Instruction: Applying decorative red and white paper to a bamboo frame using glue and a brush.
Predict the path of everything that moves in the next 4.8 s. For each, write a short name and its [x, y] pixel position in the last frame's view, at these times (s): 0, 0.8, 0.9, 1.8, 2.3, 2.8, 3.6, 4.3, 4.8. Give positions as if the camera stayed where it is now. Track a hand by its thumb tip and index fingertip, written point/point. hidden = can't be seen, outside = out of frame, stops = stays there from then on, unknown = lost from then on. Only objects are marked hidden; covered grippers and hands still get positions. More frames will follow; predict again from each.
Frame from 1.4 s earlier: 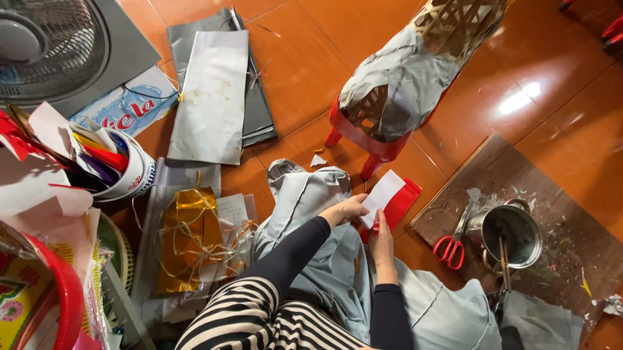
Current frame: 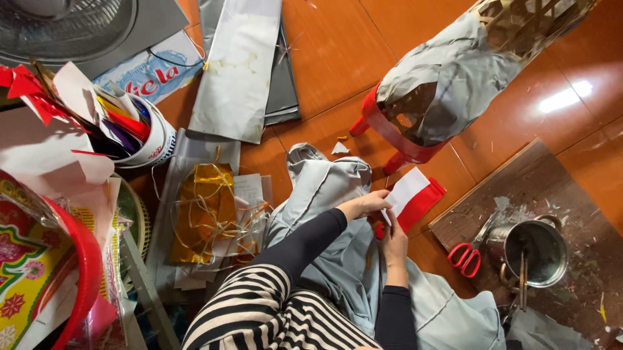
wooden glue brush: [522, 279] [522, 279] [522, 279] [522, 279] [522, 279] [522, 279] [522, 279] [522, 279] [517, 266]
left hand: [392, 206]/[395, 201] [390, 194]/[394, 200] [391, 194]/[394, 200] [389, 194]/[389, 195] [394, 203]/[396, 202] [382, 203]/[383, 201] [385, 209]/[384, 204] [382, 212]/[388, 206] [382, 206]/[388, 199]
right hand: [387, 222]/[389, 209] [394, 215]/[395, 207] [394, 215]/[395, 207] [396, 220]/[397, 210] [391, 220]/[392, 213] [400, 225]/[402, 218] [380, 225]/[379, 213] [452, 225]/[457, 215] [511, 270]/[520, 283]

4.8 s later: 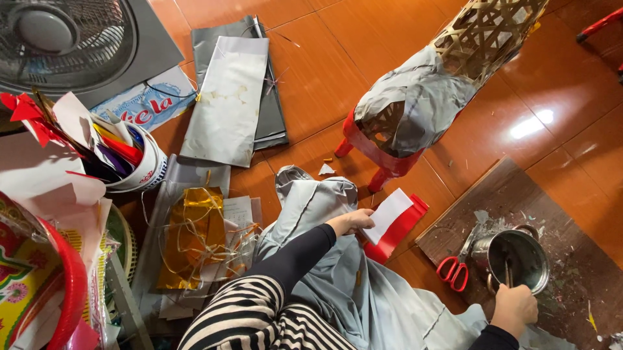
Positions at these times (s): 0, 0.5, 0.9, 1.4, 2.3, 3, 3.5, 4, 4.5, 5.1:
wooden glue brush: [507, 278] [506, 279] [507, 279] [486, 262] [479, 255] [480, 253] [481, 254] [482, 253] [483, 255] [488, 266]
right hand: [503, 283]/[513, 296] [505, 292]/[515, 286] [516, 292]/[523, 286] [481, 276]/[486, 275] [474, 269]/[469, 268] [474, 269]/[470, 269] [474, 271]/[469, 271] [476, 270]/[470, 270] [477, 272]/[472, 273] [485, 285]/[474, 284]

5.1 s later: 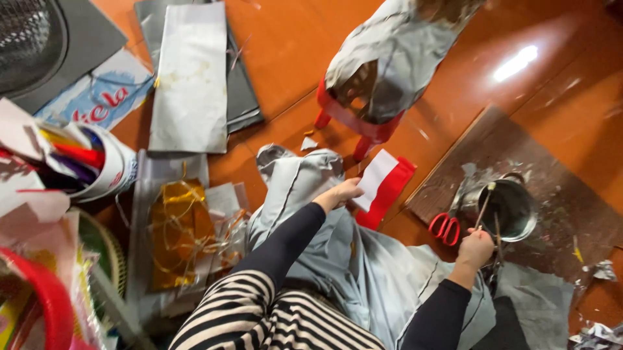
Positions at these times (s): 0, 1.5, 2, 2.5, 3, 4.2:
wooden glue brush: [482, 210] [472, 201] [472, 193] [475, 192] [479, 195] [475, 191]
right hand: [480, 228]/[469, 228] [464, 222]/[469, 218] [463, 214]/[465, 211] stops

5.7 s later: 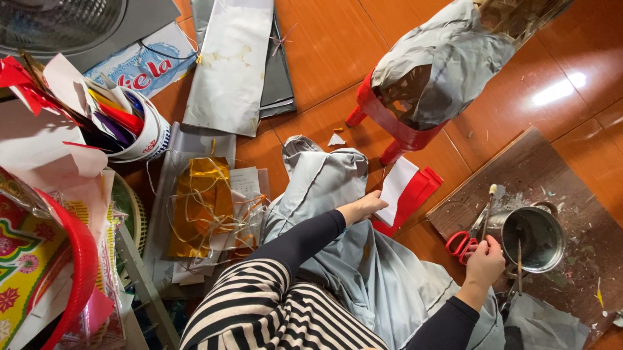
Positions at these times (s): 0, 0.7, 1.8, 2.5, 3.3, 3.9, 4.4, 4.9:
wooden glue brush: [486, 219] [487, 218] [484, 219] [481, 219] [477, 219] [471, 217] [455, 217] [452, 215]
right hand: [485, 240]/[486, 233] [486, 241]/[489, 233] [482, 242]/[487, 236] [480, 242]/[484, 236] [477, 240]/[481, 235] [469, 241]/[475, 235] [454, 240]/[458, 234] [451, 239]/[454, 234]

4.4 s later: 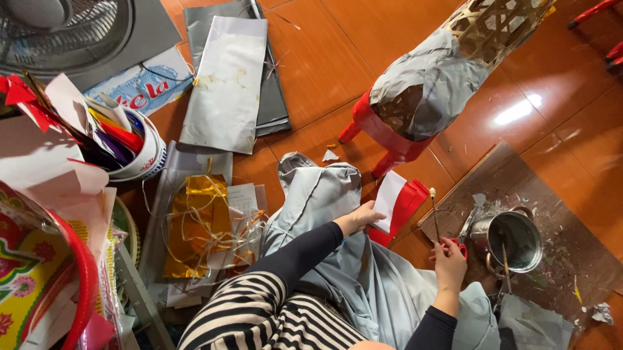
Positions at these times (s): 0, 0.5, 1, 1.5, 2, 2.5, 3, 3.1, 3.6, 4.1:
white paper strip: [386, 200] [387, 199] [386, 202] [385, 211] [394, 216] [390, 214] [390, 217] stops
wooden glue brush: [436, 221] [434, 219] [430, 219] [427, 219] [422, 210] [415, 219] [432, 204] [422, 216] [427, 209] [433, 208]
left hand: [385, 215]/[383, 208] [384, 214]/[381, 207] [386, 219]/[384, 209] [380, 234]/[385, 220] [384, 236]/[387, 228] [379, 233]/[384, 227] [376, 237]/[382, 230] stops
right hand: [437, 243]/[440, 237] [434, 242]/[437, 237] [431, 244]/[435, 238] [430, 244]/[437, 236] [430, 226]/[425, 221] [419, 241]/[419, 233] [432, 227]/[431, 223] [426, 237]/[424, 230] [428, 233]/[427, 225] [436, 236]/[434, 228]

